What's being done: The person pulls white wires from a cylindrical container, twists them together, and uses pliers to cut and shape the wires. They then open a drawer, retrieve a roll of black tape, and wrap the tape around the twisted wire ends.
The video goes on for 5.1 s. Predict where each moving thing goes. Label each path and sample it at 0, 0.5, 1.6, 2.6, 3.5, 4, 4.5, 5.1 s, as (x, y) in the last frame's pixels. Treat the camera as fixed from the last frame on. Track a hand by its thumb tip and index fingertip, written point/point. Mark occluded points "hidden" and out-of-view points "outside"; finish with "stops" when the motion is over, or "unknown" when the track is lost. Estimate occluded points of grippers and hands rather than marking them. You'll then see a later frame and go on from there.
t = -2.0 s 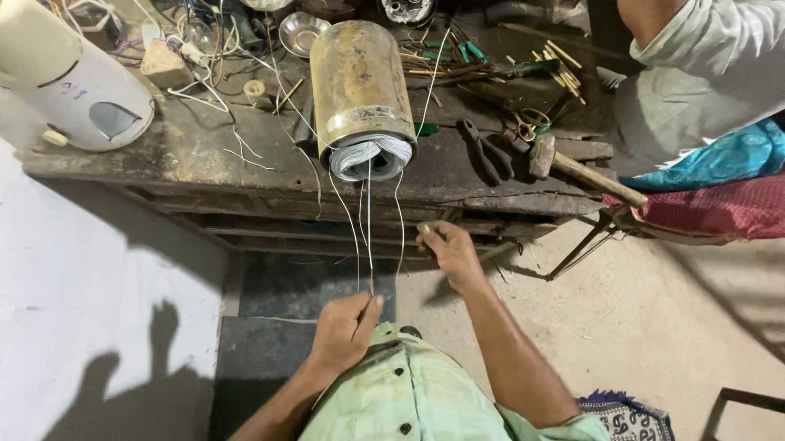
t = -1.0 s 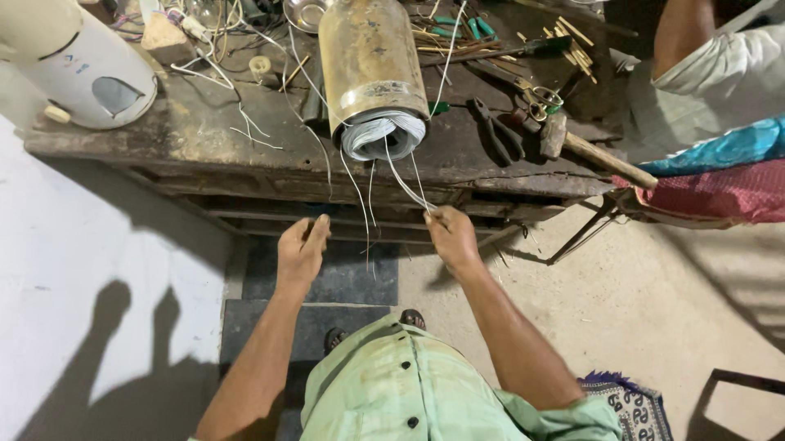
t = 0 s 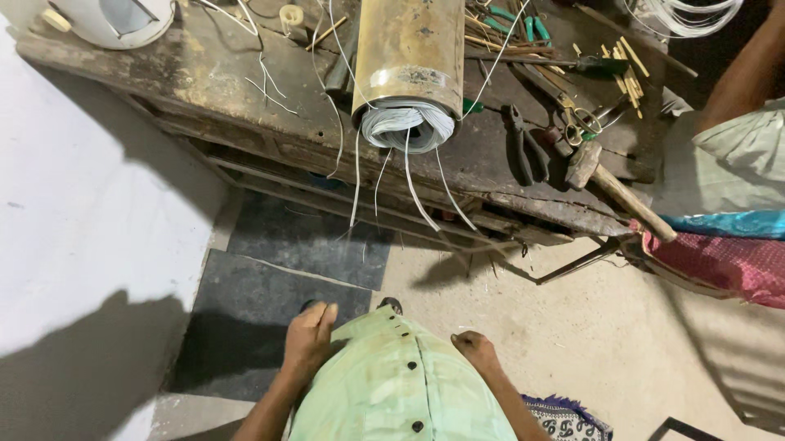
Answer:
white lead wires: (411, 190) (405, 191) (408, 208) (401, 186) stops
left hand: (334, 303)/(328, 316) (355, 206)/(353, 199) (318, 195)/(320, 193) (312, 321)/(307, 325) (324, 319)/(321, 324) (323, 316)/(321, 318) (322, 325)/(321, 328) (294, 336)/(293, 339)
right hand: (442, 328)/(449, 332) (461, 308)/(466, 310) (455, 308)/(455, 309) (492, 151)/(512, 98) (453, 141)/(459, 82) (455, 155)/(465, 139) (426, 181)/(431, 145) (426, 177)/(433, 143)

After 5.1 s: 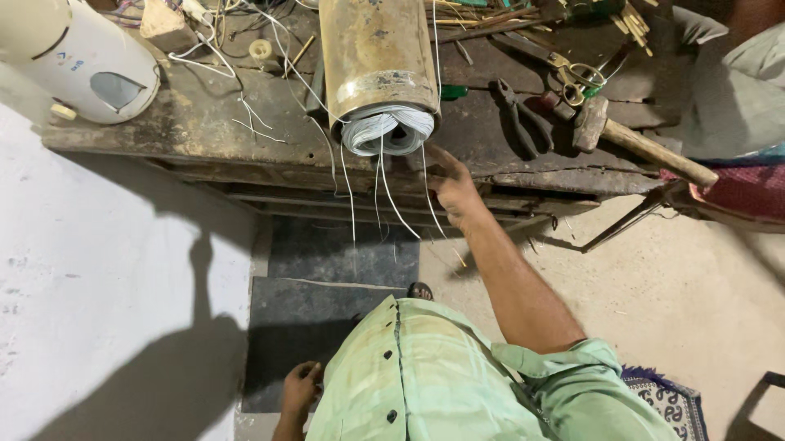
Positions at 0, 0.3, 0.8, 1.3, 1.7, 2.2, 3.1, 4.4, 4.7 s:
white lead wires: (388, 196) (388, 196) (382, 196) (380, 192) (372, 191) (383, 196) (395, 187) (390, 202) (394, 212)
left hand: (326, 352)/(326, 355) (307, 369)/(306, 372) (298, 329)/(297, 326) (320, 234)/(321, 230) (360, 195)/(367, 212) (375, 184)/(385, 203) (351, 141)/(317, 72) (363, 239)/(366, 237) (379, 237)/(392, 241)
right hand: (418, 176)/(420, 140) (383, 216)/(382, 186) (350, 204)/(351, 176) (348, 217)/(347, 186) (388, 271)/(388, 254) (412, 245)/(411, 240) (397, 266)/(395, 260) (434, 251)/(432, 252) (421, 265)/(418, 260)

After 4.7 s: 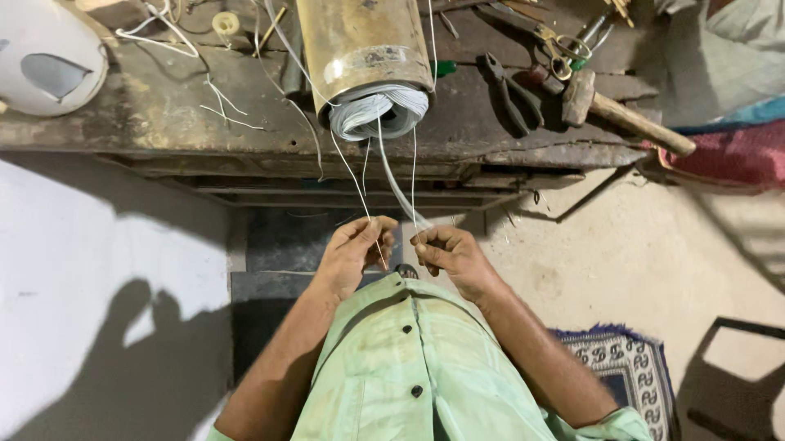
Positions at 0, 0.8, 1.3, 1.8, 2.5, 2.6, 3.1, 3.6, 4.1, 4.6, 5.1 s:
white lead wires: (390, 196) (389, 193) (385, 186) (377, 194) (374, 192) (373, 197) (366, 195) (363, 194) (369, 195) (372, 198) (371, 203)
left hand: (376, 224)/(390, 226) (386, 210)/(405, 229) (389, 215)/(401, 217) (386, 226)/(398, 228) (387, 220)/(394, 230) (384, 221)/(392, 232) (376, 229)/(381, 232) (372, 231)/(377, 233) (379, 232)/(387, 234) (380, 232)/(385, 232) (355, 220)/(344, 214)
right hand: (420, 249)/(415, 244) (402, 263)/(400, 258) (448, 276)/(475, 243) (408, 256)/(408, 246) (404, 256)/(410, 243) (399, 259)/(409, 246) (377, 267)/(393, 250) (369, 256)/(387, 253) (385, 263)/(392, 263) (390, 260)/(398, 259) (387, 258)/(395, 253)

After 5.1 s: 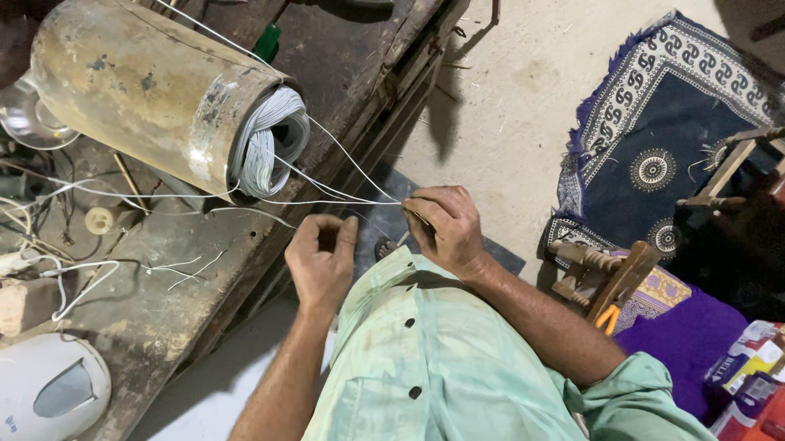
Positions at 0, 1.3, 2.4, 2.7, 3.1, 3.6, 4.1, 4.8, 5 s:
white lead wires: (347, 194) (326, 196) (322, 197) (322, 196) (320, 195) (330, 201) (333, 200) stops
left hand: (354, 216)/(342, 221) (353, 229)/(365, 207) (358, 228)/(355, 215) (352, 223)/(346, 214) (353, 219)/(347, 209) (367, 218)/(372, 226) (374, 211)/(386, 215) stops
right hand: (407, 213)/(408, 204) (387, 235)/(390, 230) (391, 226)/(388, 216) (383, 224)/(383, 214) (381, 223)/(380, 213) (386, 222)/(383, 214) (388, 222)/(383, 214) (387, 221)/(389, 213) (392, 216)/(392, 208)

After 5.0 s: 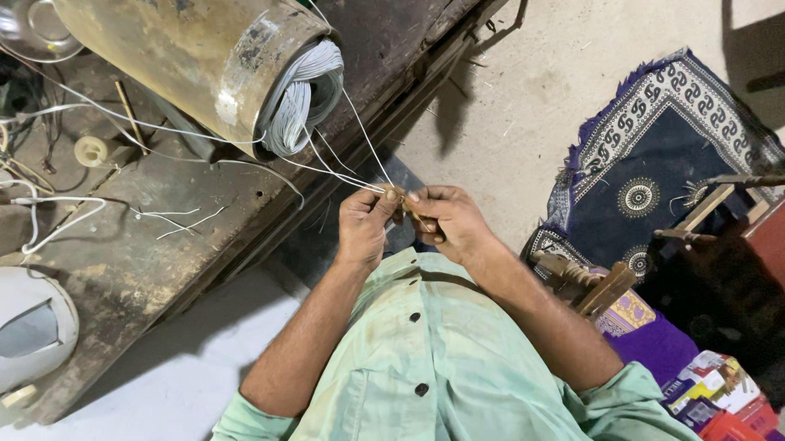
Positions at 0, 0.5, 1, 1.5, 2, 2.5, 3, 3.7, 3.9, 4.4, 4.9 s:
dark-handled pliers: hidden hidden hidden hidden hidden hidden outside outside outside (487, 71) (470, 197)
left hand: (395, 193)/(401, 195) (395, 189)/(401, 193) (397, 187)/(404, 189) (396, 186)/(404, 188) (397, 186)/(404, 190) (395, 186)/(403, 189) (394, 189)/(400, 193) (385, 199)/(386, 185) (379, 202)/(378, 188) (384, 176)/(399, 176) (385, 174)/(399, 179)
right hand: (410, 200)/(410, 193) (411, 209)/(414, 189) (413, 202)/(414, 192) (416, 202)/(419, 188) (423, 200)/(422, 191) (416, 201)/(422, 202) (423, 213)/(432, 210) outside outside (471, 105)/(473, 88) (475, 226)/(475, 203)

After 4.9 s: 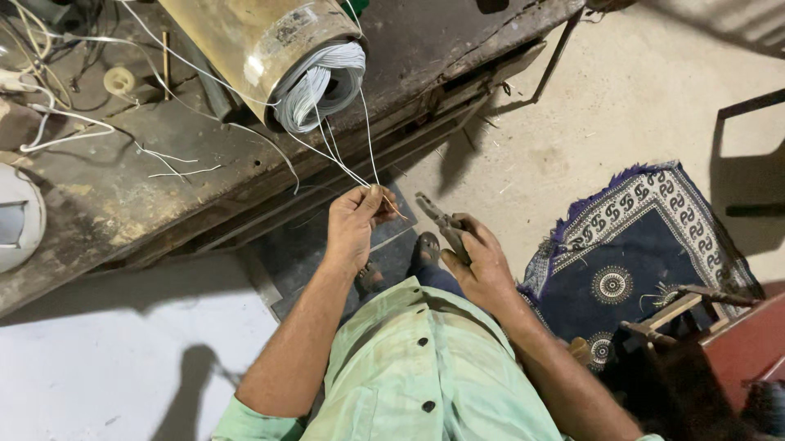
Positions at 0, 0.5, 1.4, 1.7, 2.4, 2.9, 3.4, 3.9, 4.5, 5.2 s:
dark-handled pliers: (444, 224) (433, 225) (423, 243) (427, 230) (431, 230) (427, 247) (436, 225) (428, 239) (431, 242) (437, 233)
right hand: (444, 256)/(449, 235) (448, 262)/(453, 232) (430, 287)/(423, 240) (443, 262)/(453, 230) (446, 267)/(453, 235) (439, 267)/(436, 257) (451, 250)/(455, 221) (435, 280)/(435, 236) (451, 235)/(434, 247) (444, 257)/(456, 221)

